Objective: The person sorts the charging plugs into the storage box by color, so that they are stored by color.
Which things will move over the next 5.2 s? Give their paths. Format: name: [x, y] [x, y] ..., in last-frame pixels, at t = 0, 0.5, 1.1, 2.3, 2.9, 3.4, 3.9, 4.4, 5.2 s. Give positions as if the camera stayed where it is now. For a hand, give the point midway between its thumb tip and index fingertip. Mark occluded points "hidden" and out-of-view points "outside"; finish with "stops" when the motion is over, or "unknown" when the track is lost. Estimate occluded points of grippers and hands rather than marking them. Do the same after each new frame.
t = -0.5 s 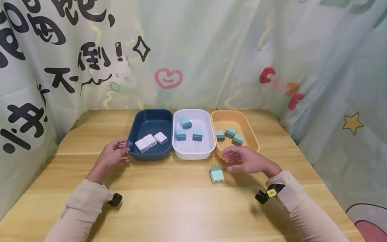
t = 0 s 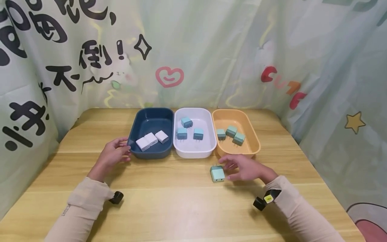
mint green charging plug: [218, 173] [218, 173] [218, 174] [219, 163] [221, 154] [223, 145] [224, 139] [224, 134] [222, 125]
right hand: [225, 172] [223, 175] [223, 175] [225, 165] [226, 155] [229, 147] [230, 141] [230, 135] [228, 127]

